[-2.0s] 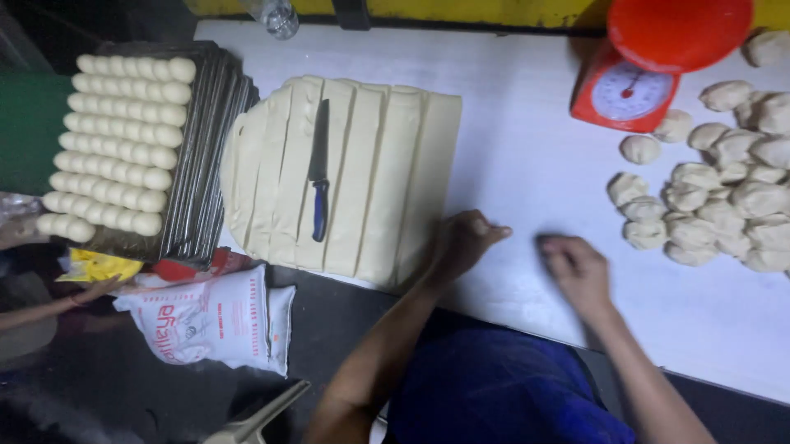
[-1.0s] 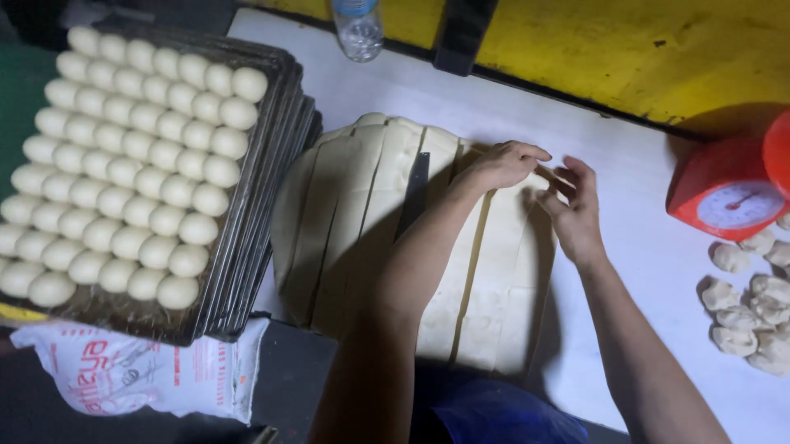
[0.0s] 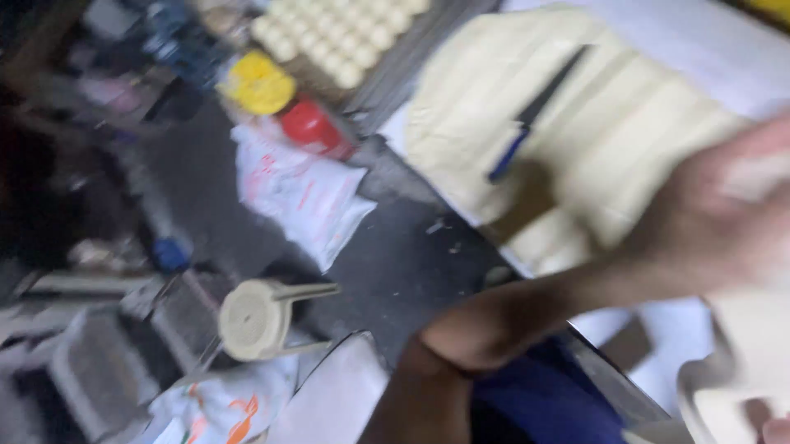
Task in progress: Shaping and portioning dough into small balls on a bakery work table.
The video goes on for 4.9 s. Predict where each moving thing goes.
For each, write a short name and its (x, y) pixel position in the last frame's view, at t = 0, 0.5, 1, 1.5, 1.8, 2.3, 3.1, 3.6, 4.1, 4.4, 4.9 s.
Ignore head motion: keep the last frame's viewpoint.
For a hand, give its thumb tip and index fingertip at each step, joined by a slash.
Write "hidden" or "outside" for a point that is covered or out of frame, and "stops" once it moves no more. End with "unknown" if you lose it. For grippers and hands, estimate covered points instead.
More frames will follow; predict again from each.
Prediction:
long dough strip: (747, 333) (778, 431) (757, 395) (778, 398) outside (684, 369) (663, 321) (688, 316) (682, 336) (675, 321) (652, 327)
left hand: (780, 133)/(781, 183) (720, 381)/(756, 341) (719, 341)/(741, 321) (749, 348)/(727, 324) (784, 382)/outside (676, 339)/(692, 311) (726, 398)/(757, 386) (778, 337)/outside (755, 413)/outside outside (726, 441)/(777, 412)
right hand: (747, 430)/(721, 400) (666, 373)/(746, 352) (667, 358)/(721, 341) (711, 370)/(774, 358) outside (687, 424)/(766, 396) (672, 401)/(738, 390) (783, 344)/outside (753, 414)/(776, 397) outside outside

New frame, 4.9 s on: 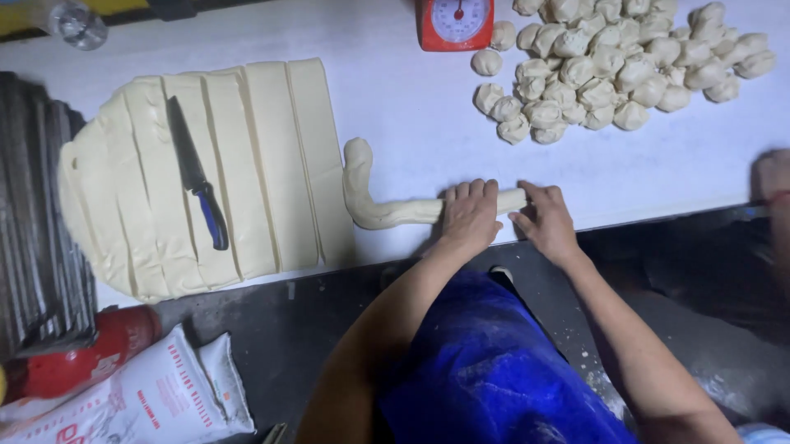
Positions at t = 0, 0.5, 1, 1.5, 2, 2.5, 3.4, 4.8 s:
long dough strip: (410, 212) (391, 212) (398, 207) (380, 212) (373, 211) (365, 209) (359, 193) (448, 205)
small dough piece: hidden hidden (513, 209) (542, 149) stops
small dough piece: hidden hidden hidden hidden (476, 285) (489, 151) stops
left hand: (497, 224)/(492, 185) (472, 219)/(472, 182) (493, 197)/(490, 201) (461, 211)/(455, 191) (461, 179)/(458, 179) (433, 228)/(423, 184) (414, 223)/(402, 184) (421, 196)/(396, 167)
right hand: (511, 216)/(523, 184) (488, 184)/(483, 190) (508, 198)/(502, 207) (465, 181)/(462, 181) (461, 278)/(451, 273) (433, 183)/(429, 193) (409, 184)/(409, 194) (501, 217)/(523, 175)

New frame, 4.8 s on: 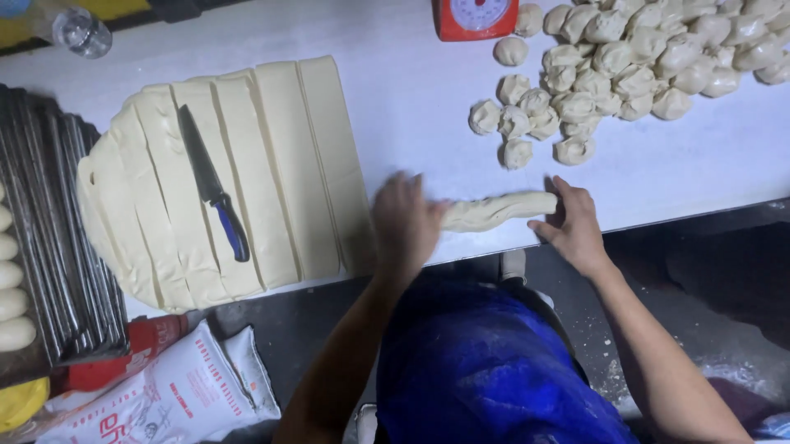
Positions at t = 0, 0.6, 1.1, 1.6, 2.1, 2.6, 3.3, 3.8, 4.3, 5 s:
long dough strip: (475, 213) (460, 215) (441, 211) (442, 212) (429, 209) (424, 209) (426, 200) (415, 202) (422, 175) (409, 197)
small dough piece: hidden hidden (516, 300) (557, 171) stops
small dough piece: hidden hidden hidden hidden (524, 277) (544, 144) stops
small dough piece: hidden hidden hidden hidden hidden hidden (512, 190) (536, 110) stops
small dough piece: hidden hidden hidden hidden hidden hidden hidden hidden (453, 285) (575, 134)
left hand: (446, 205)/(420, 176) (511, 237)/(510, 191) (519, 191)/(510, 191) (490, 229)/(485, 189) (496, 189)/(492, 190) (460, 215)/(457, 188) (486, 215)/(474, 173) (433, 210)/(427, 184) (457, 162)/(444, 163) (420, 208)/(410, 182)
right hand: (531, 224)/(555, 179) (520, 193)/(517, 197) (505, 293)/(489, 286) (491, 192)/(487, 196) (511, 266)/(507, 268) (458, 185)/(457, 186) (499, 194)/(505, 176) (435, 182)/(433, 185) (428, 309)/(419, 275) (412, 175)/(417, 180)

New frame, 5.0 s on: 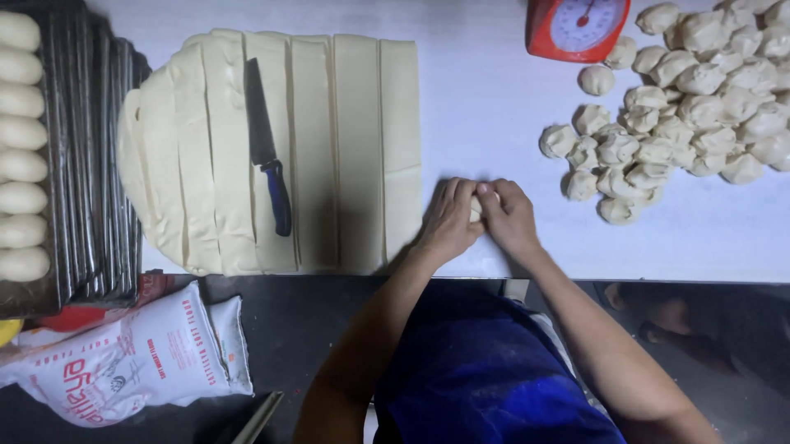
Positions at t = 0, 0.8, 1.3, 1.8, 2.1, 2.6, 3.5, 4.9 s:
long dough strip: (472, 207) (511, 191) (512, 198) (514, 207) (531, 199) (550, 193) hidden hidden
left hand: (479, 220)/(477, 192) (542, 199)/(534, 180) (549, 246)/(536, 191) (508, 222)/(514, 189) (511, 228)/(525, 174) (557, 191)/(542, 186) (578, 160)/(622, 119) (349, 194)/(331, 197)
right hand: (482, 185)/(481, 191) (545, 166)/(540, 175) (630, 186)/(657, 149) (539, 182)/(517, 191) (529, 188)/(524, 189) (552, 170)/(547, 177) (601, 201)/(668, 157) (370, 174)/(365, 168)

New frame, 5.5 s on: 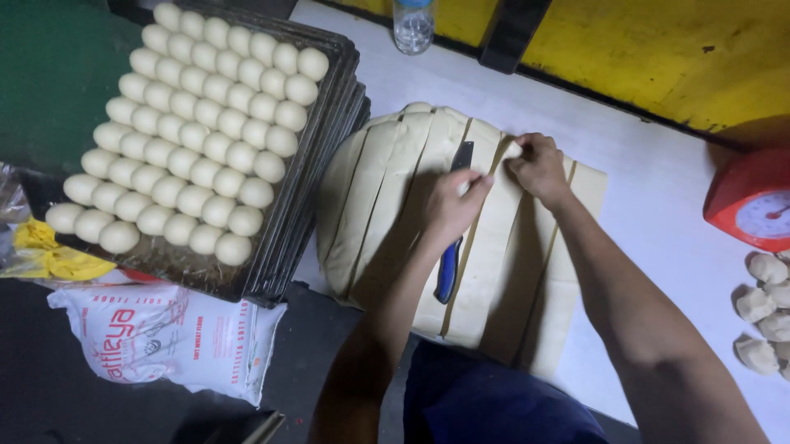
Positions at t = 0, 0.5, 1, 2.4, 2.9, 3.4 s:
long dough strip: (518, 253) (525, 252) (525, 377) (713, 412) (714, 404) (719, 409)
left hand: (492, 179)/(485, 180) (552, 180)/(547, 167) (666, 392)/(665, 379) (694, 388)/(669, 366) (697, 352)/(679, 316) (728, 392)/(719, 360)
right hand: (512, 163)/(517, 144) (546, 261)/(557, 242) (461, 306)/(455, 290) (672, 400)/(687, 371) (683, 361)/(690, 339) outside/(763, 402)

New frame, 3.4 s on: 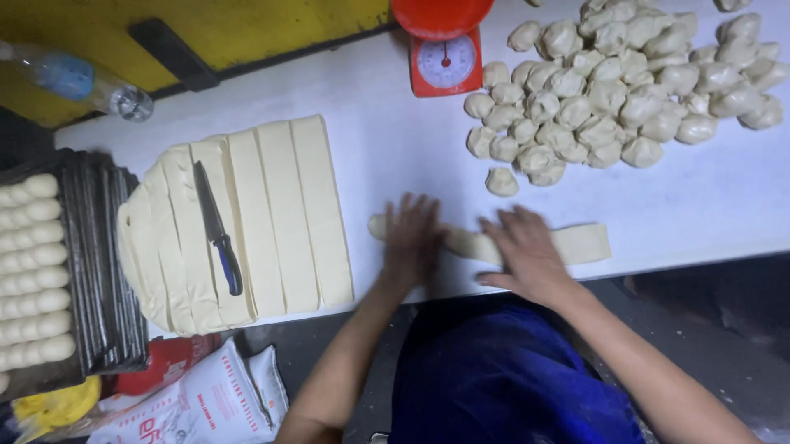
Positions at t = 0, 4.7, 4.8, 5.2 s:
long dough strip: (489, 244) (387, 283) (390, 282) (399, 286)
right hand: (481, 281)/(482, 223) (438, 299)/(440, 267) (441, 299)/(443, 267) (445, 302)/(447, 271)

